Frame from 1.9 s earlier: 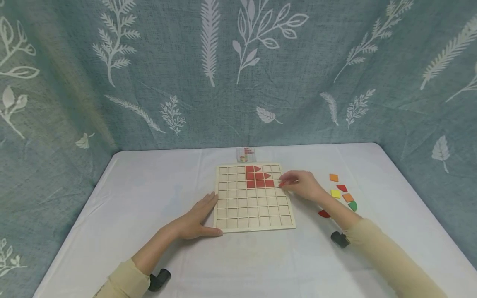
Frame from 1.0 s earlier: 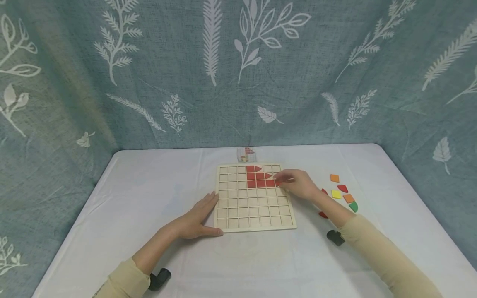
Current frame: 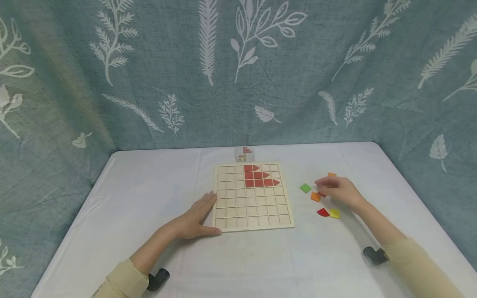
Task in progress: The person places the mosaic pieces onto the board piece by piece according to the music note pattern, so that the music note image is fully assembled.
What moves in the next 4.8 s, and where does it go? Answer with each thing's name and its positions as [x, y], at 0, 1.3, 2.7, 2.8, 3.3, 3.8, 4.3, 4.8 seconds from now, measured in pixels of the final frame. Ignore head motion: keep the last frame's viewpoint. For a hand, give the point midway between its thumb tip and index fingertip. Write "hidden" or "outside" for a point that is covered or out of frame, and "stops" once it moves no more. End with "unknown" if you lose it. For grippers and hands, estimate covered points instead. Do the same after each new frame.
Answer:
orange square tile: [315, 197] [313, 197] [254, 194] [252, 193] stops
right hand: [305, 185] [301, 194] [242, 192] [241, 191] [243, 187] [274, 186] [294, 186] [293, 186]

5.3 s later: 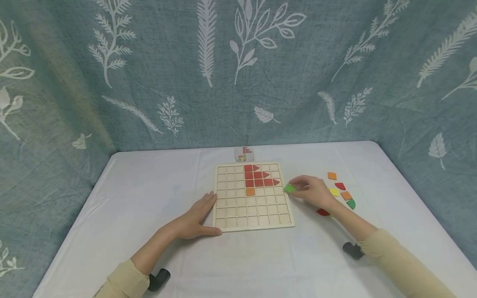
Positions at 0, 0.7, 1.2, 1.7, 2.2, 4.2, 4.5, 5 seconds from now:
light green square tile: [289, 189] [262, 197] [251, 201] stops
orange square tile: [332, 175] [332, 175] [332, 175] [332, 175] [332, 175] [328, 176] [316, 179] [288, 188]
right hand: [279, 187] [252, 195] [242, 200] [242, 201] [246, 199] [318, 175] [306, 178] [278, 186]

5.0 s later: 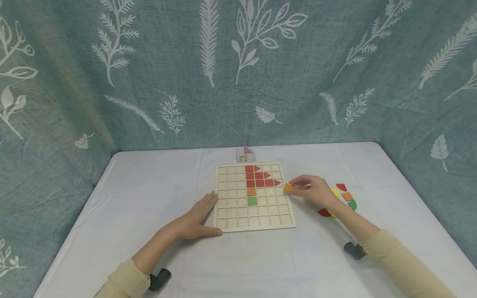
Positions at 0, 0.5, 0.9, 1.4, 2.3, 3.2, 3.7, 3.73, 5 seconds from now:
orange square tile: [289, 188] [268, 198] [258, 208] [254, 211] stops
red quarter-circle tile: [324, 213] [324, 213] [324, 213] [324, 213] [324, 213] [324, 213] [322, 211] [321, 211] [257, 222]
right hand: [279, 186] [259, 197] [248, 207] [245, 211] [266, 202] [309, 206] [309, 210] [308, 210] [247, 220]

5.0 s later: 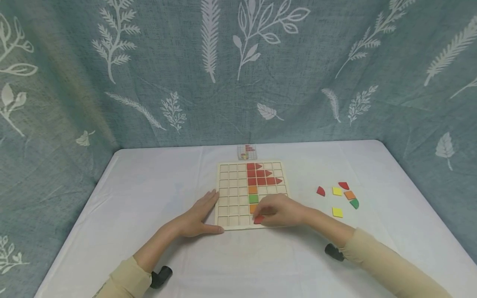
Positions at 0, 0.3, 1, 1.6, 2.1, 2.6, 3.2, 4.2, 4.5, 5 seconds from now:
yellow square tile: [338, 191] [338, 191] [338, 191] [338, 191] [338, 191] [338, 191] [335, 191] [286, 195] [270, 201] [247, 209]
right hand: [248, 218] [247, 216] [247, 213] [274, 202] [310, 192] [326, 188] [324, 190] [276, 194] [260, 199] [238, 208]

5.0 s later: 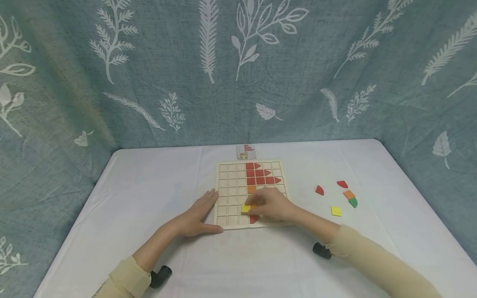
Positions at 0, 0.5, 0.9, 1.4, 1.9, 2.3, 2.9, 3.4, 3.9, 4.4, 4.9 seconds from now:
yellow square tile: [336, 211] [336, 211] [336, 211] [336, 211] [336, 211] [336, 211] [313, 208] [283, 209] [254, 216] [244, 220] [242, 220]
right hand: [237, 207] [236, 210] [250, 202] [288, 204] [319, 207] [323, 209] [301, 206] [270, 207] [242, 214] [233, 220] [236, 218]

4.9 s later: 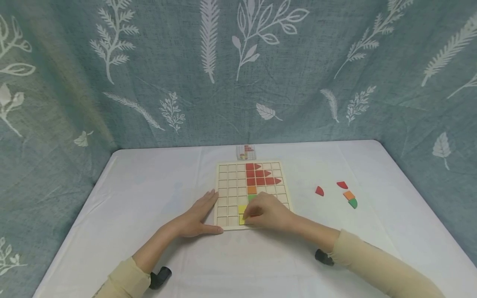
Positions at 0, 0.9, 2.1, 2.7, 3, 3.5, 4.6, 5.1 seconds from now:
orange square tile: [348, 195] hidden [334, 192] [294, 192] [271, 198] [240, 209] [233, 210] [233, 210]
right hand: [236, 218] [303, 196] [324, 192] [284, 192] [260, 197] [231, 209] [249, 202] [290, 200]

